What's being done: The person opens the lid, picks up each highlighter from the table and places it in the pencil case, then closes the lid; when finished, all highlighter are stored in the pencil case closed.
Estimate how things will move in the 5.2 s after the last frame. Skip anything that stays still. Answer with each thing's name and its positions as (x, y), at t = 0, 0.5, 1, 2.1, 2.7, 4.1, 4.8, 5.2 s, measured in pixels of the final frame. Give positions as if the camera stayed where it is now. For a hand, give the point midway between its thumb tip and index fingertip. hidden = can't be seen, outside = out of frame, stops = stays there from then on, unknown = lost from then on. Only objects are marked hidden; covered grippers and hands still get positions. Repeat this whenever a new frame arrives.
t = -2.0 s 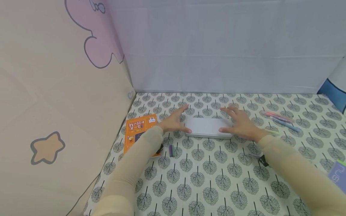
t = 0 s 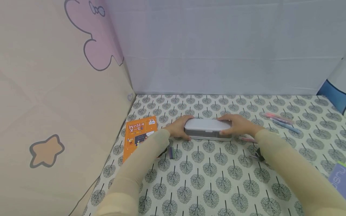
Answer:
white hinged pencil case: (208, 128) (208, 128) (208, 123) (209, 121) stops
right hand: (217, 126) (224, 120) (226, 107) (230, 104) (240, 102) (270, 106) (279, 120) (281, 126)

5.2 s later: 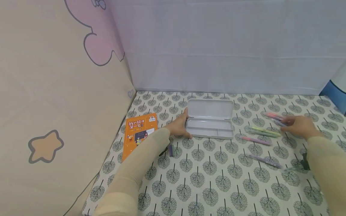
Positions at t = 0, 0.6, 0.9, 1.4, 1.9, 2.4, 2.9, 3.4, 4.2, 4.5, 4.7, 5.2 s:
blue highlighter: (282, 124) (279, 124) (272, 121) (257, 120) (237, 118) (218, 120) (206, 123) (203, 126) stops
right hand: (282, 126) (274, 125) (268, 122) (252, 120) (233, 119) (217, 122) (206, 125) (203, 124) (219, 123) (230, 122) (238, 123) (251, 125)

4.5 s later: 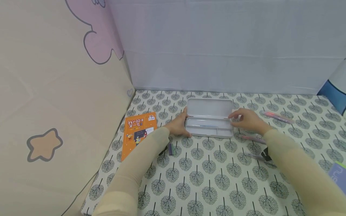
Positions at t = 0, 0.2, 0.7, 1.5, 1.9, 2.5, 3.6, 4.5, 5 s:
yellow highlighter: hidden hidden hidden (259, 129) (259, 128) (251, 123) (222, 120) (218, 122) (214, 123)
right hand: (230, 121) (237, 122) (250, 124) (256, 128) (255, 128) (246, 123) (219, 121) (215, 122) (211, 124)

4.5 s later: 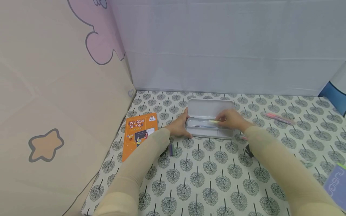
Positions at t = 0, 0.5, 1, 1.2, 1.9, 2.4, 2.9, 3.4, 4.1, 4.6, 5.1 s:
yellow highlighter: (218, 122) (214, 123) (212, 124) stops
pale green highlighter: (262, 134) (262, 134) (262, 134) (262, 134) (262, 134) (262, 134) (262, 134) (257, 134) (249, 129) (239, 126) (228, 122)
right hand: (216, 123) (211, 124) (209, 125) (210, 125) (220, 124) (236, 125) (251, 133) (256, 135) (246, 129) (238, 126) (228, 124)

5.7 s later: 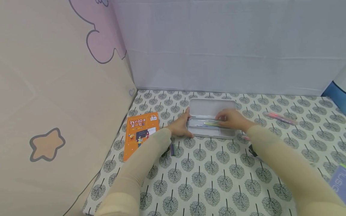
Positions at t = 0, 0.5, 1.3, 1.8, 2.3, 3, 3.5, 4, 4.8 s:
pink highlighter: (246, 138) (246, 138) (246, 138) (246, 138) (246, 138) (256, 141) (252, 135) (239, 128) (222, 121)
right hand: (216, 122) (210, 122) (222, 122) (237, 127) (247, 136) (255, 142) (249, 136) (238, 130) (219, 122)

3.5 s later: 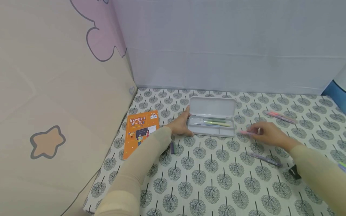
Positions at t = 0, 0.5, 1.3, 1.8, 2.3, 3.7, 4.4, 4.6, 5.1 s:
pink highlighter: (252, 134) (240, 127) (222, 120) (210, 119) (205, 120) stops
right hand: (249, 135) (238, 128) (219, 121) (209, 120) (203, 120) (237, 129) (252, 147) (254, 152) (257, 157)

